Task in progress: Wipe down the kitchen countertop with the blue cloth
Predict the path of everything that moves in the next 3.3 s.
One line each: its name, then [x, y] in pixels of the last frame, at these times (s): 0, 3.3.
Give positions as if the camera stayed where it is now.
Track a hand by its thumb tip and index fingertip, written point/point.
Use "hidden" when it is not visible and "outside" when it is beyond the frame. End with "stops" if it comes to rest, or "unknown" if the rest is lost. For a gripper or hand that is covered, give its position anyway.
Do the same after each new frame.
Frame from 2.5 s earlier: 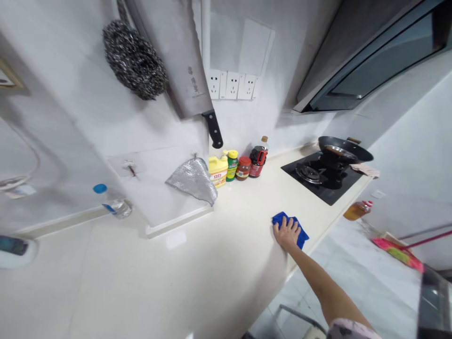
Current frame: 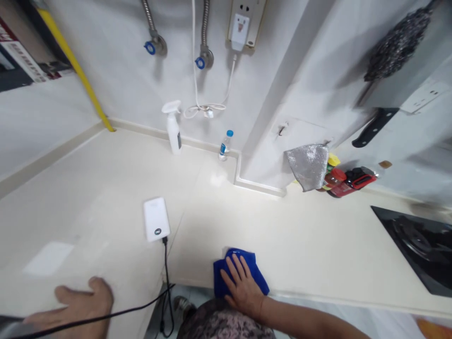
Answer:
blue cloth: [240, 274] [244, 249]
right hand: [223, 301]/[218, 271] [251, 232]/[240, 230]

